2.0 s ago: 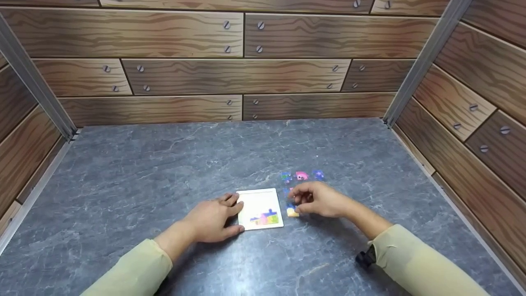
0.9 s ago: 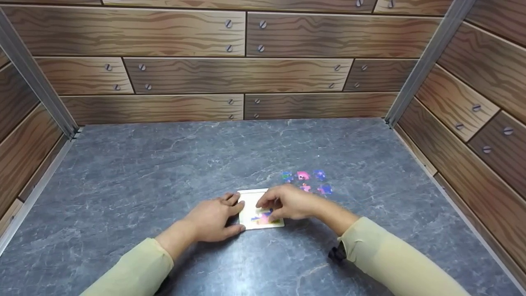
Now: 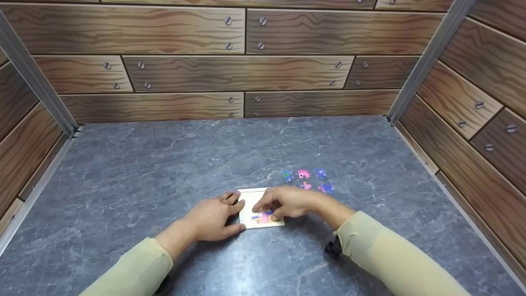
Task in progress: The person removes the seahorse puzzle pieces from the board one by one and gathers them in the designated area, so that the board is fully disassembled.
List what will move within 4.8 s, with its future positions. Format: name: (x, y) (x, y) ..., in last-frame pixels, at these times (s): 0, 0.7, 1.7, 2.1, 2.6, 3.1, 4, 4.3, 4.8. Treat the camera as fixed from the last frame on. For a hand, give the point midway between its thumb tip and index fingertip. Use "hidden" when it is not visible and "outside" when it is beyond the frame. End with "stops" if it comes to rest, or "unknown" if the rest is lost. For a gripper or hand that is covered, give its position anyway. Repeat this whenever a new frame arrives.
pink, orange and blue puzzle piece: (262, 218) (262, 218) (262, 217) (262, 217) (263, 217) (261, 216) (258, 209) (261, 203) (280, 196)
right hand: (272, 217) (272, 218) (273, 218) (272, 218) (272, 218) (270, 217) (269, 208) (273, 202) (289, 197)

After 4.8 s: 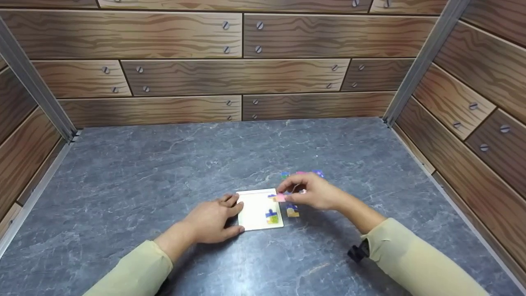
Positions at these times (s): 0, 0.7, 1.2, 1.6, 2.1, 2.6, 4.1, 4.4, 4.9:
pink, orange and blue puzzle piece: (279, 198) (298, 197) (305, 199) (307, 202) (309, 206) (310, 208) (311, 209) (311, 211) hidden
right hand: (287, 198) (308, 198) (315, 200) (317, 203) (319, 207) (320, 208) (320, 207) (311, 205) (291, 207)

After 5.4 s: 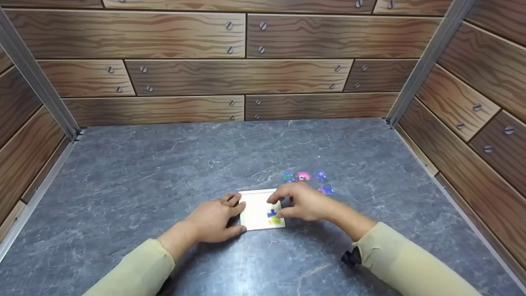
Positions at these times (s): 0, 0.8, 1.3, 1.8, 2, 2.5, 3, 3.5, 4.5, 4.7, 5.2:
yellow-green and blue puzzle piece: (274, 217) (274, 217) (274, 217) (274, 217) (274, 217) (273, 217) (274, 217) (274, 216) (292, 206) (297, 204) (309, 201)
right hand: (279, 211) (279, 220) (279, 223) (280, 223) (279, 224) (279, 223) (279, 223) (279, 221) (294, 208) (300, 205) (311, 203)

